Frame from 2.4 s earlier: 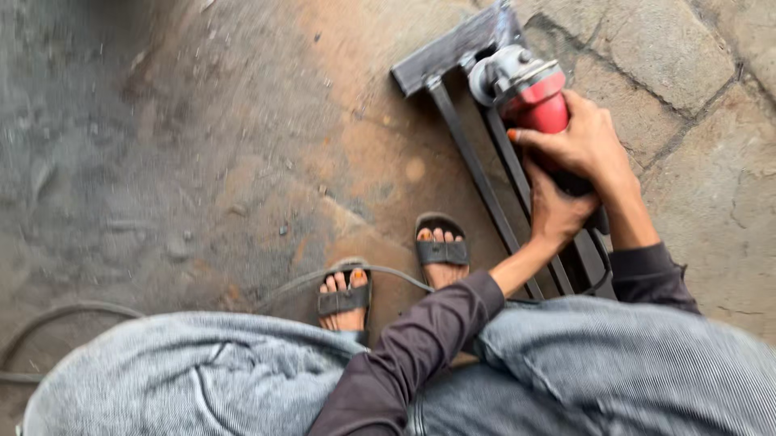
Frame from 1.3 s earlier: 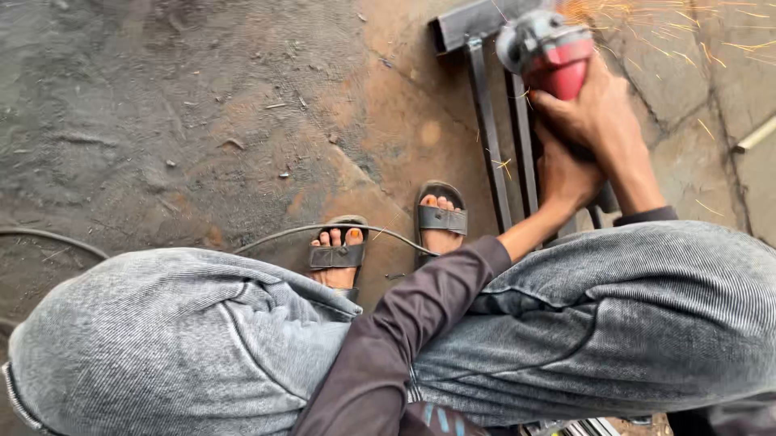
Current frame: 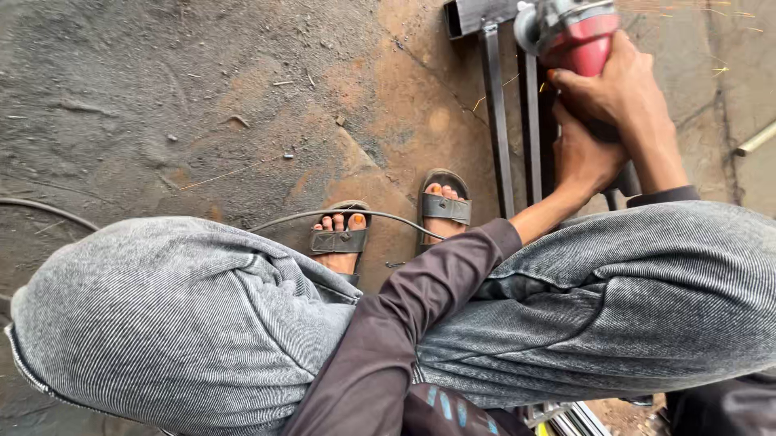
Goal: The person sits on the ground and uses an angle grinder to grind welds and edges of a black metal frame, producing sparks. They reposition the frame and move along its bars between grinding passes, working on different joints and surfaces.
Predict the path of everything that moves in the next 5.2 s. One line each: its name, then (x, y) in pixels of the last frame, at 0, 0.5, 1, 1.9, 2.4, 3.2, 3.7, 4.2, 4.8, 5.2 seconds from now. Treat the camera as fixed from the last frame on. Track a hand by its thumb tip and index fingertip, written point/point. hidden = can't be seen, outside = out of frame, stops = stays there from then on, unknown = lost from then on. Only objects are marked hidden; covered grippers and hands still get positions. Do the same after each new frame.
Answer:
red and grey angle grinder: (583, 53) (616, 71) (601, 83) (627, 64) (643, 60) (658, 55) (679, 53) (689, 47) (701, 41) (681, 29)
left hand: (651, 132)/(567, 95) (672, 146)/(592, 110) (674, 145)/(582, 116) (708, 127)/(616, 102) (713, 124)/(616, 93) (749, 119)/(642, 95) (764, 119)/(652, 91) outside/(667, 88) (775, 106)/(663, 81) (764, 98)/(655, 69)
right hand: (560, 79)/(604, 42) (590, 89)/(639, 60) (580, 106)/(626, 70) (606, 90)/(656, 51) (611, 86)/(661, 45) (637, 84)/(681, 31) (650, 81)/(700, 34) (660, 76)/(703, 24) (669, 71)/(712, 10) (649, 60)/(700, 5)

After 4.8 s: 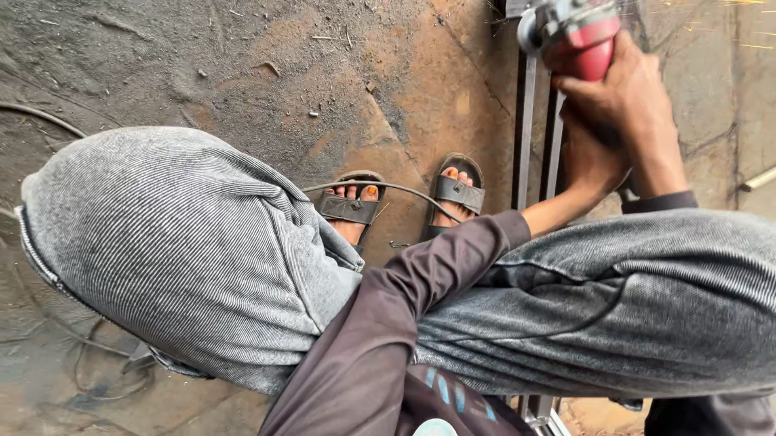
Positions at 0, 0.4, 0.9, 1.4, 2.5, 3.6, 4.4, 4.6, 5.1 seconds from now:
red and grey angle grinder: (587, 59) (574, 47) (574, 69) (546, 68) (518, 57) (519, 56) (586, 70) (561, 64) (557, 51)
left hand: (642, 126)/(563, 95) (631, 117)/(555, 82) (630, 137)/(555, 104) (592, 135)/(526, 102) (571, 125)/(506, 91) (559, 125)/(497, 91) (605, 153)/(551, 86) (595, 137)/(537, 92) (602, 128)/(537, 90)
right hand: (556, 83)/(597, 33) (546, 72)/(595, 28) (548, 90)/(597, 56) (519, 87)/(568, 54) (495, 80)/(536, 43) (491, 76)/(535, 41) (560, 87)/(617, 57) (540, 83)/(592, 54) (533, 65)/(578, 38)

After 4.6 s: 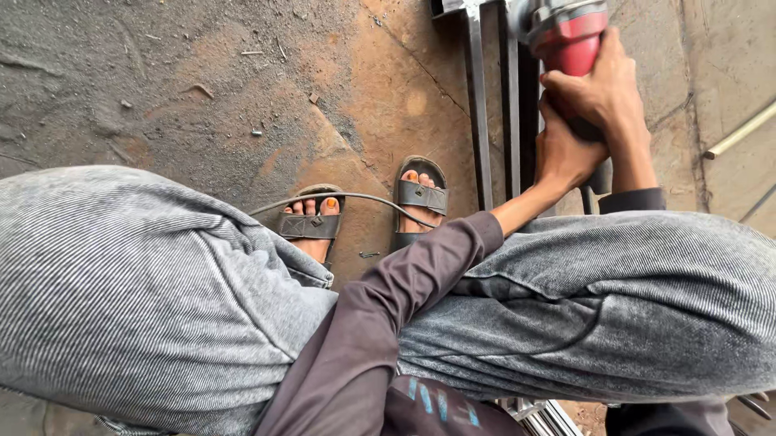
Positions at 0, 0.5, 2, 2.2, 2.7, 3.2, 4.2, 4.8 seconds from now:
red and grey angle grinder: (571, 56) (567, 42) (608, 55) (601, 50) (605, 43) (607, 41) (581, 37) (577, 31)
left hand: (620, 130)/(547, 87) (628, 120)/(548, 85) (647, 133)/(572, 91) (649, 132)/(570, 88) (654, 124)/(567, 84) (641, 110)/(588, 85) (653, 110)/(606, 64) (637, 100)/(595, 63)
right hand: (550, 77)/(601, 40) (543, 60)/(586, 25) (574, 67)/(629, 36) (574, 68)/(626, 37) (572, 61)/(624, 23) (590, 58)/(638, 16) (566, 58)/(608, 20) (559, 55)/(599, 16)

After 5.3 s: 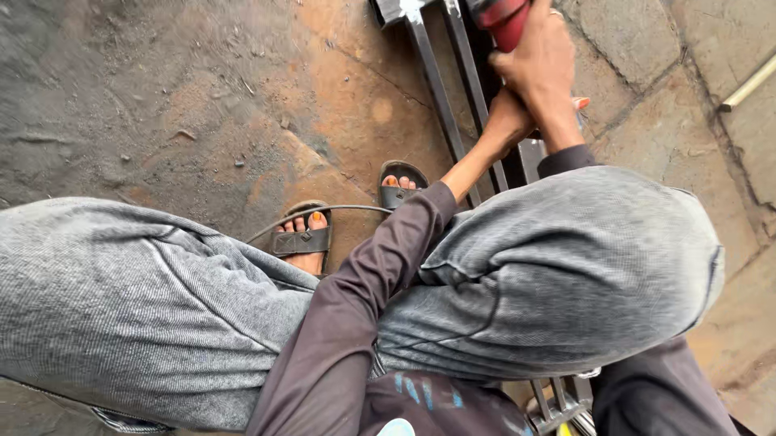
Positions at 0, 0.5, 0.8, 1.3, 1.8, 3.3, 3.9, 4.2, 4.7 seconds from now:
red and grey angle grinder: (510, 27) (616, 21) (574, 69) (567, 157) (585, 162) (553, 115) (560, 104) (566, 106) (568, 104)
left hand: (583, 97)/(546, 56) (621, 98)/(575, 28) (591, 160)/(559, 126) (601, 231)/(578, 205) (616, 236)/(564, 196) (599, 183)/(571, 164) (599, 171)/(567, 148) (603, 175)/(567, 145) (613, 169)/(568, 145)
right hand: (499, 55)/(539, 6) outside (552, 79)/(571, 57) (543, 160)/(583, 145) (560, 159)/(596, 143) (531, 119)/(572, 92) (531, 114)/(577, 89) (536, 115)/(581, 96) (540, 114)/(584, 88)

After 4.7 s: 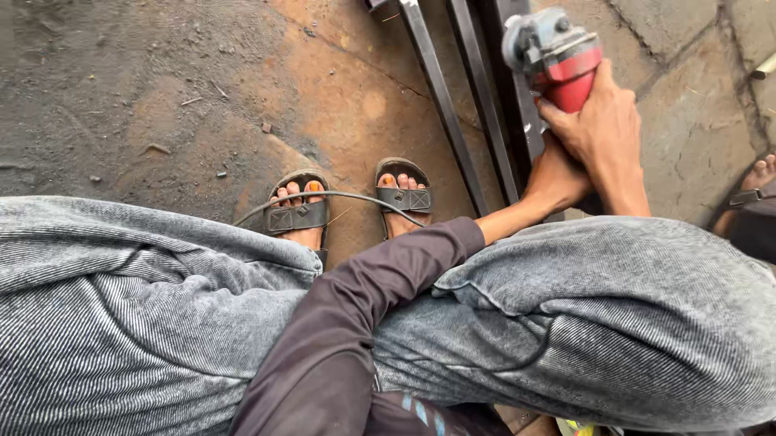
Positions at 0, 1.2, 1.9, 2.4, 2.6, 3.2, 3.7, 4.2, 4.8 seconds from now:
red and grey angle grinder: (569, 87) (602, 53) (587, 45) (584, 42) (582, 38) (567, 37) (590, 28) outside (572, 1)
left hand: (614, 162)/(568, 129) (654, 134)/(593, 107) (649, 130)/(580, 103) (639, 126)/(572, 102) (632, 125)/(575, 102) (622, 120)/(579, 90) (623, 122)/(568, 86) (617, 77)/(558, 61) (625, 79)/(562, 64)
right hand: (537, 101)/(587, 70) (571, 70)/(628, 34) (563, 65)/(624, 18) (557, 66)/(614, 17) (556, 63)/(608, 17) (542, 58)/(601, 17) (554, 48)/(614, 21) (534, 16)/outside (539, 20)/outside

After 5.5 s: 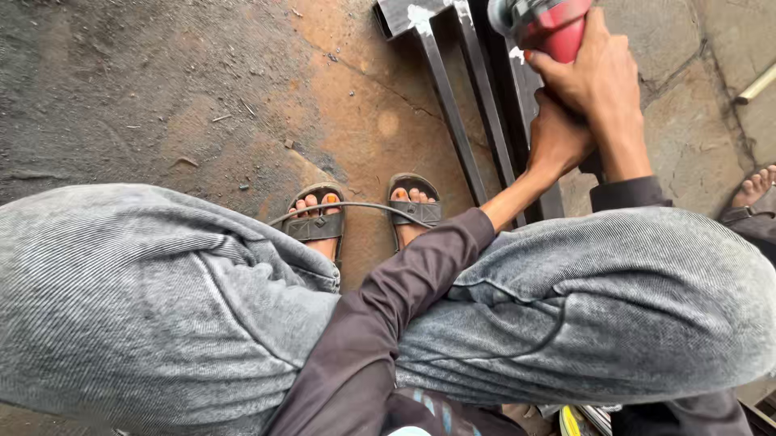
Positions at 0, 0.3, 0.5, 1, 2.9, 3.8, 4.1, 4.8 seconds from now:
red and grey angle grinder: (559, 38) (552, 24) (567, 35) (562, 19) (575, 0) outside outside (547, 1)
left hand: (615, 112)/(551, 98) (604, 97)/(545, 83) (621, 103)/(559, 86) (619, 93)/(557, 80) (612, 86)/(548, 46) (583, 78)/(540, 67) (576, 71)/(532, 54) (585, 73)/(543, 63)
right hand: (528, 62)/(586, 22) (526, 45)/(577, 5) (534, 54)/(595, 19) (532, 42)/(589, 1) (557, 1)/outside (525, 23)/outside (515, 12)/outside (529, 27)/outside

